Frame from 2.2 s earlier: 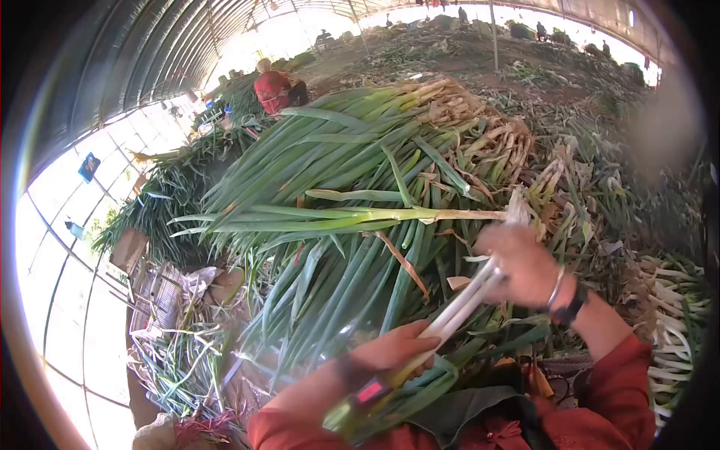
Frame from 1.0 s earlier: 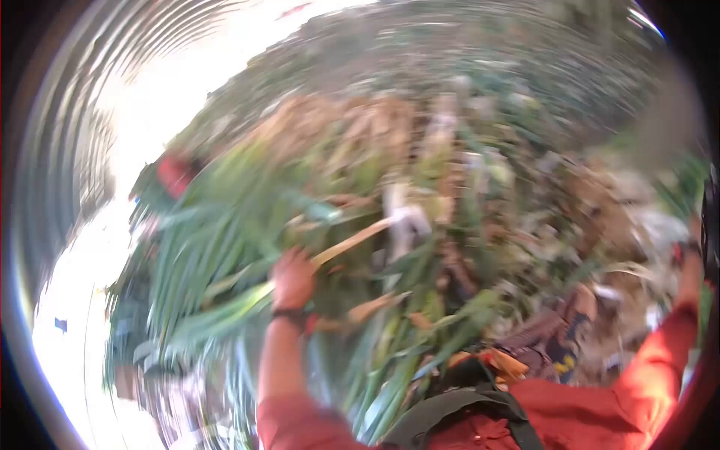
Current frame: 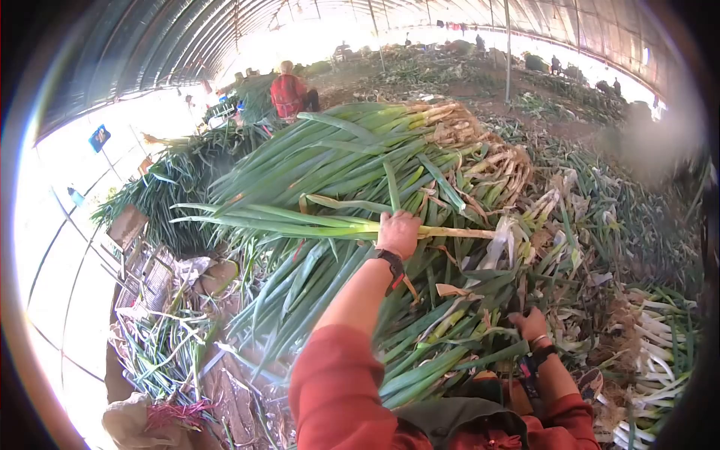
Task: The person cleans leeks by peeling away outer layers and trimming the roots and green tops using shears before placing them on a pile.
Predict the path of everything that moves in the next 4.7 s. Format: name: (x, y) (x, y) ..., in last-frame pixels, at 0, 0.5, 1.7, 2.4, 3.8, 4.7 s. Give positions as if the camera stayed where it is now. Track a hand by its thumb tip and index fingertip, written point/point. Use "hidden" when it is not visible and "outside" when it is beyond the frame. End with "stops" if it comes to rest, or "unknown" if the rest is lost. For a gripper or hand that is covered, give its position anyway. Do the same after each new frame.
pair of long leeks: (371, 229) (456, 281) (453, 301) (438, 273) (466, 282) (447, 313)
metal shears: (522, 299) (530, 295) (495, 297) (500, 352) (510, 293) hidden
left hand: (414, 233)/(417, 227) (468, 278)/(456, 267) (461, 301)/(450, 292) (443, 263)/(438, 251) (473, 287)/(462, 273) (422, 337)/(429, 323)
right hand: (512, 316)/(523, 313) (526, 323)/(521, 319) (492, 324)/(500, 317) (501, 385)/(505, 367) (505, 321)/(515, 310) (527, 293)/(523, 295)

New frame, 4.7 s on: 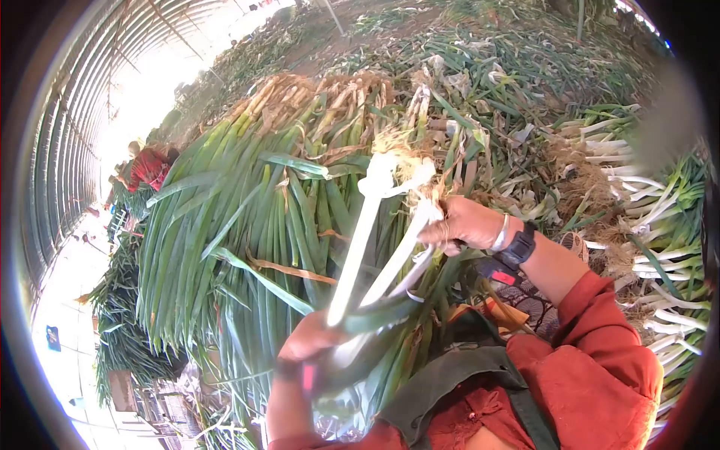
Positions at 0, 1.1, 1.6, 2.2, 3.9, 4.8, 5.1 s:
pair of long leeks: (340, 321) (369, 313) (376, 321) (381, 318) hidden hidden hidden
bunch of three leeks: (417, 197) (417, 197) (417, 197) (417, 197) (417, 197) (430, 252) (421, 257)
metal shears: hidden hidden hidden hidden hidden (453, 218) (471, 217)
left hand: (350, 339)/(354, 316) (373, 329)/(358, 318) (390, 345)/(382, 321) (390, 337)/(375, 320) (344, 291)/(352, 270) (429, 267)/(416, 260) (405, 260)/(398, 253)
right hand: (422, 235)/(424, 235) (405, 217)/(418, 222) (438, 165)/(444, 167) (426, 211)/(447, 208) (675, 349)/(676, 356) (453, 247)/(469, 220) (475, 244)/(478, 232)

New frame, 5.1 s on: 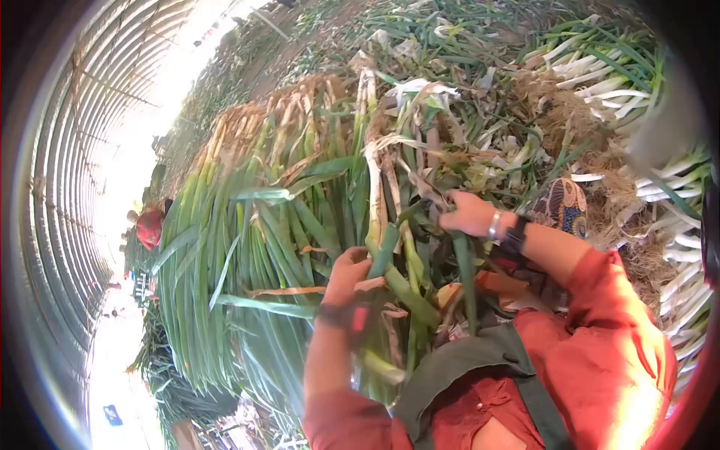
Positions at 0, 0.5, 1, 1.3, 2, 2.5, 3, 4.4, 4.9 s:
bunch of three leeks: (385, 253) (385, 264) (387, 263) (389, 265) (395, 259) (381, 262) (351, 277) (356, 288) (356, 287)
metal shears: (431, 195) (434, 283) (414, 212) (431, 262) (417, 216) (405, 194) (420, 249) (388, 237) (428, 278)
left hand: (376, 258)/(373, 250) (375, 273)/(366, 257) (386, 270)/(378, 258) (384, 271)/(374, 253) (395, 258)/(386, 251) (376, 257)/(371, 249) (330, 265)/(326, 253) (337, 284)/(336, 276) (337, 286)/(338, 276)
right hand: (440, 223)/(445, 207) (458, 303)/(460, 284) (429, 230)/(430, 219) (454, 290)/(449, 258) (432, 241)/(444, 228) (419, 222)/(429, 211) (441, 274)/(439, 244) (410, 262)/(412, 241) (455, 302)/(450, 265)

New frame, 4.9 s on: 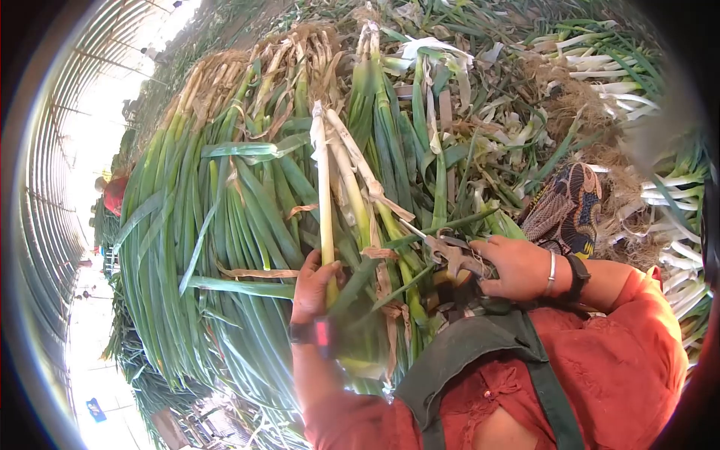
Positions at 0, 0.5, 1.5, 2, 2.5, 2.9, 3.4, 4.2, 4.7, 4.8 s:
bunch of three leeks: (358, 264) (356, 260) (358, 264) (362, 263) (367, 247) (365, 244) (347, 242) (363, 222) (358, 233) (354, 234)
metal shears: (453, 258) (395, 177) (456, 271) (437, 227) (389, 153) (390, 198) (409, 202) (365, 168) (396, 147) (400, 144)
left hand: (338, 264)/(336, 250) (339, 265)/(337, 251) (338, 264)/(337, 250) (338, 257)/(326, 239) (399, 251)/(381, 234) (359, 226)/(339, 221) (325, 220)/(321, 211) (371, 210)/(356, 213) (355, 212)/(354, 210) (350, 216)/(351, 212)
right hand: (486, 287)/(477, 244) (419, 209)/(419, 183) (490, 298)/(479, 255) (462, 256)/(460, 222) (412, 185)/(415, 170) (417, 227)/(415, 199) (437, 232)/(436, 210) (400, 193)/(401, 178) (419, 181)/(424, 156) (427, 177)/(431, 148)

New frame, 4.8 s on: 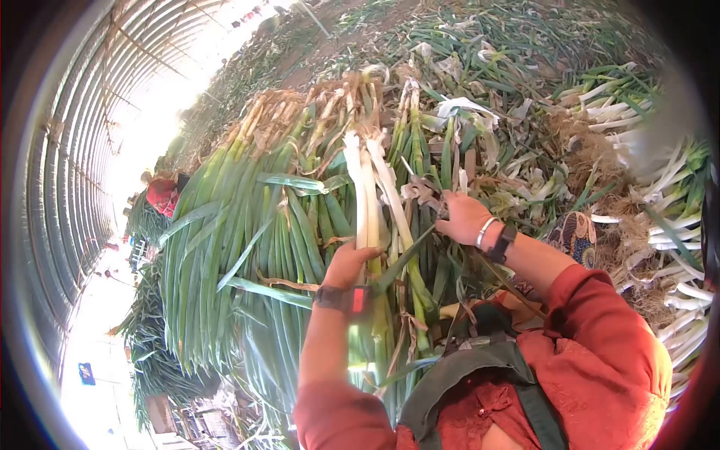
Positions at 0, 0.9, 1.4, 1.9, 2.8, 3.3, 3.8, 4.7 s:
bunch of three leeks: (378, 264) (354, 284) (363, 312) (390, 303) (415, 321) (413, 345) (417, 345) (383, 323)
left hand: (376, 249)/(378, 247) (367, 264)/(360, 246) (376, 330)/(379, 294) (404, 313)/(388, 296) (423, 334)/(407, 318) (415, 359)/(400, 343) (416, 365)/(406, 348) (392, 318)/(390, 304)
right hand: (442, 224)/(449, 199) (395, 190)/(404, 158) (445, 148)/(446, 148) (489, 126)/(491, 126) (443, 229)/(448, 212) (492, 120)/(494, 120) (473, 248)/(473, 240) (395, 249)/(413, 242)

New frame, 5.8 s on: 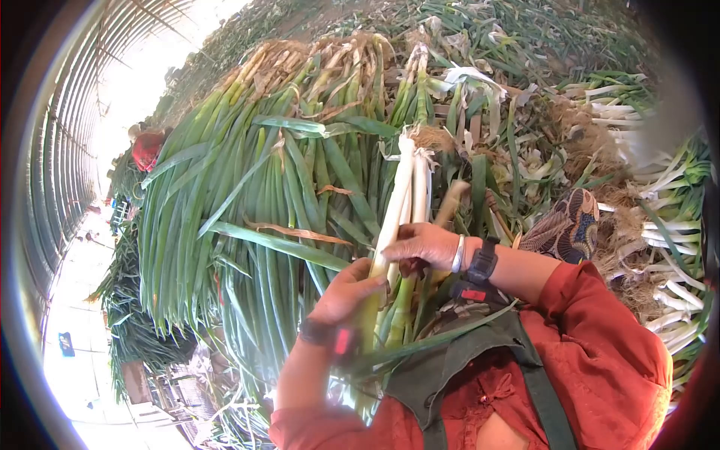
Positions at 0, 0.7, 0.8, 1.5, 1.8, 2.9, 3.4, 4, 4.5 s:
bunch of three leeks: (382, 287) (385, 297) (387, 294) (381, 281) (359, 274) (379, 274) (468, 106) (522, 173) (626, 111)
torn outer leek leaf: (444, 335) (425, 334) (427, 338) (439, 211) (446, 162) hidden hidden hidden hidden
left hand: (383, 279)/(386, 268) (380, 297)/(387, 295) (382, 290)/(385, 286) (378, 271)/(375, 265) (341, 264)/(336, 255) (396, 278)/(399, 259) (338, 320)/(340, 307) (421, 259)/(417, 253) (412, 262)/(411, 254)
right hand: (387, 249)/(387, 253) (399, 273)/(381, 268) (400, 268)/(385, 263) (494, 119)/(493, 119) (548, 42)/(541, 41) (410, 214)/(383, 191) (555, 35)/(544, 22) (548, 247)/(546, 240) (626, 169)/(624, 165)

